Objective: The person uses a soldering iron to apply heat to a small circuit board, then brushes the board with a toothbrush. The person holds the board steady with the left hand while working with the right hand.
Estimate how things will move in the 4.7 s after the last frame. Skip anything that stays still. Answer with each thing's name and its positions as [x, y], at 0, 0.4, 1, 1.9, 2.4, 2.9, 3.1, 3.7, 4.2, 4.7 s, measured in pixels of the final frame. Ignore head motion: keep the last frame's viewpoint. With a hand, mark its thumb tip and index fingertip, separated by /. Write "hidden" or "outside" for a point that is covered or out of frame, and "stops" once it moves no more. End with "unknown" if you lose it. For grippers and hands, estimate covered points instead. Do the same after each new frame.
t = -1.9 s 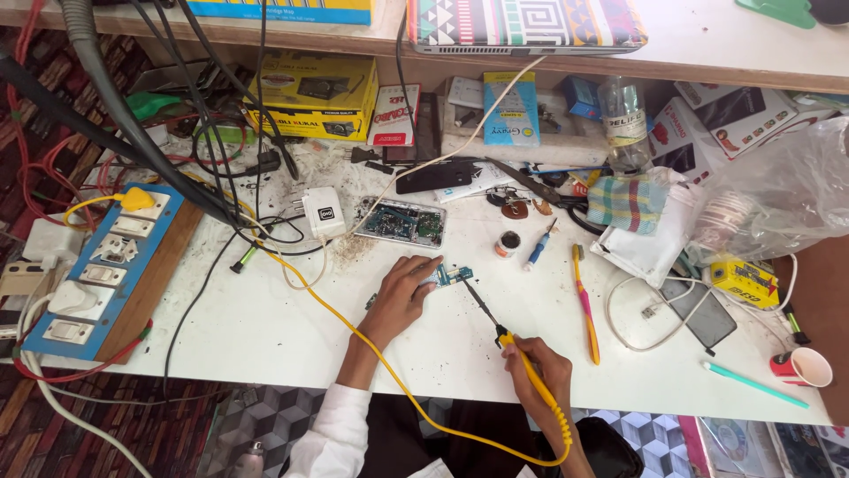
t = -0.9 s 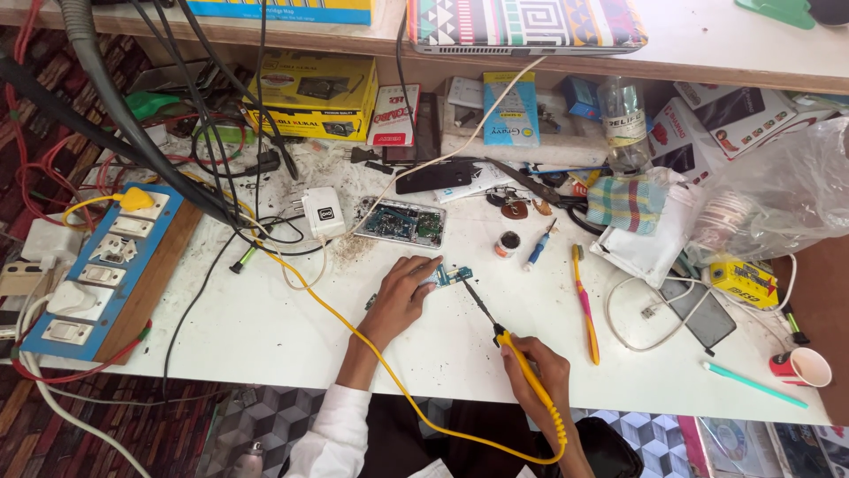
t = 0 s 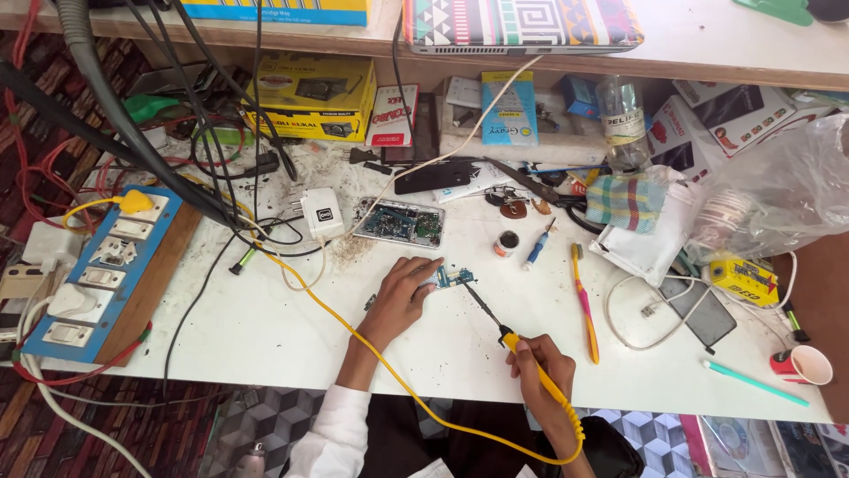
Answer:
right hand: [521, 342]/[517, 353] [508, 346]/[511, 348] [515, 343]/[511, 348] [512, 342]/[512, 354] [517, 345]/[517, 349] [513, 346]/[511, 348] [509, 347]/[509, 346] [504, 351]/[509, 348] [502, 351]/[508, 351] [515, 346]/[515, 350]

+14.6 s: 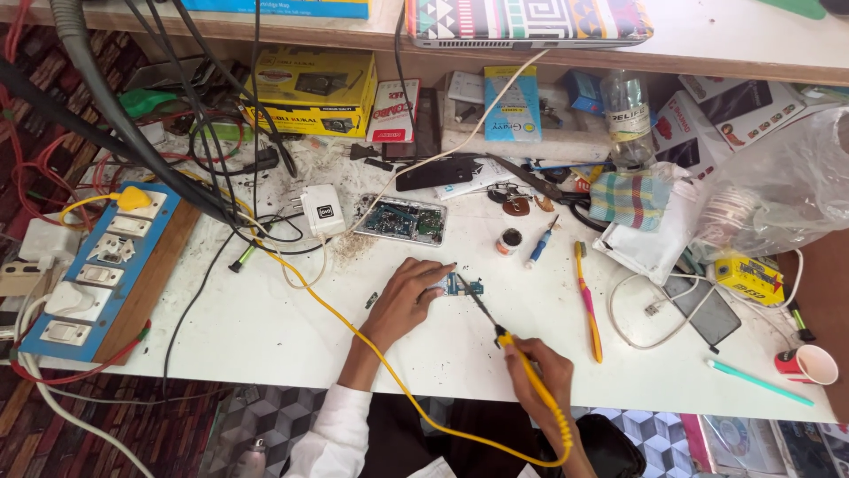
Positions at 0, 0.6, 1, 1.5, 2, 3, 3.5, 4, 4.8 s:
right hand: [510, 347]/[514, 348] [525, 349]/[525, 356] [524, 350]/[528, 358] [521, 348]/[525, 353] [526, 345]/[525, 359] [525, 351]/[526, 352] [517, 349]/[520, 351] [506, 355]/[512, 349] [522, 348]/[524, 358]

